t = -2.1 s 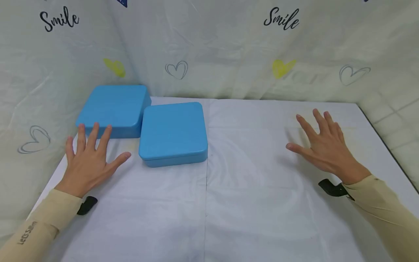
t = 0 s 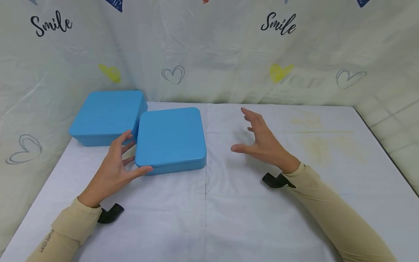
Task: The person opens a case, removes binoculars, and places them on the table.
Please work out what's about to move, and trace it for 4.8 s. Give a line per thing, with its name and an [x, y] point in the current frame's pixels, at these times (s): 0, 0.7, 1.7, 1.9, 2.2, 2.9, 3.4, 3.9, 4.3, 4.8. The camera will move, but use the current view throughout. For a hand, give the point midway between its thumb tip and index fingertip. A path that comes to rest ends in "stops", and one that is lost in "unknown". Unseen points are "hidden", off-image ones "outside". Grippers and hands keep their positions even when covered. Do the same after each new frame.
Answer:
blue case lid: [171, 137] [171, 137] [171, 136] [171, 136] [172, 136] [171, 137] [172, 137] [174, 140] [177, 141] [184, 144]
blue case base: [174, 168] [174, 168] [173, 168] [173, 167] [173, 168] [173, 168] [174, 169] [176, 173] [179, 175] [185, 177]
right hand: [242, 129] [218, 131] [201, 137] [203, 139] [204, 142] [204, 141] [204, 142] [206, 144] [209, 147] [217, 149]

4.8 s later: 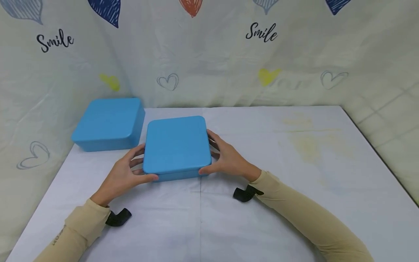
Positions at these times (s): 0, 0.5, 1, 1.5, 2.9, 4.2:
blue case lid: [177, 145] [185, 146] [192, 146] [201, 147] [223, 147] [244, 150]
blue case base: [179, 175] [186, 177] [193, 178] [201, 178] [222, 179] [245, 183]
left hand: [156, 160] [163, 161] [171, 161] [180, 161] unknown
right hand: [208, 149] [216, 151] [224, 152] [232, 153] [254, 156] [276, 159]

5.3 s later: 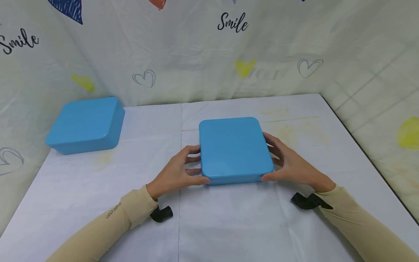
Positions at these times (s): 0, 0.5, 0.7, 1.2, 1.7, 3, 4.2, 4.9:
blue case lid: [235, 147] [238, 147] [241, 147] [248, 149] [251, 149] [260, 150] [266, 152] [265, 154]
blue case base: [237, 180] [241, 180] [244, 181] [251, 182] [254, 183] [264, 184] [269, 186] [267, 188]
left hand: [211, 163] [214, 164] [217, 164] [224, 166] [227, 166] [236, 167] [241, 167] [236, 153]
right hand: [268, 154] [271, 155] [274, 155] [282, 157] [286, 158] [295, 156] [296, 139] [297, 142]

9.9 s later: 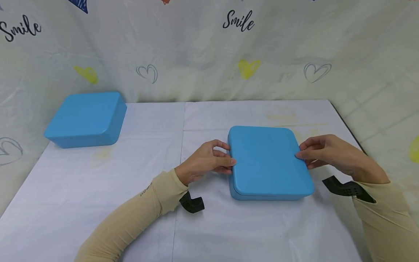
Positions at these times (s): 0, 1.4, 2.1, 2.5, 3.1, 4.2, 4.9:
right hand: [305, 153] [308, 157] [308, 159] [308, 159] [309, 160] [313, 158] [314, 157]

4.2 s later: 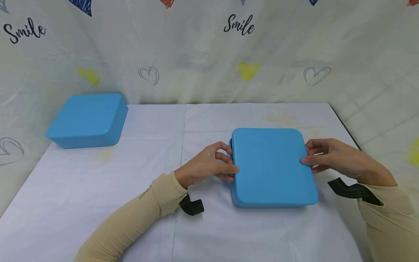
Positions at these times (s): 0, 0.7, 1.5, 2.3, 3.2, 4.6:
blue case lid: [274, 166] [275, 167] [273, 163] [271, 149] [270, 133] [266, 115]
left hand: [240, 163] [241, 164] [239, 160] [236, 146] [235, 130] [233, 113]
right hand: [312, 160] [314, 159] [311, 156] [311, 142] [314, 128] [307, 115]

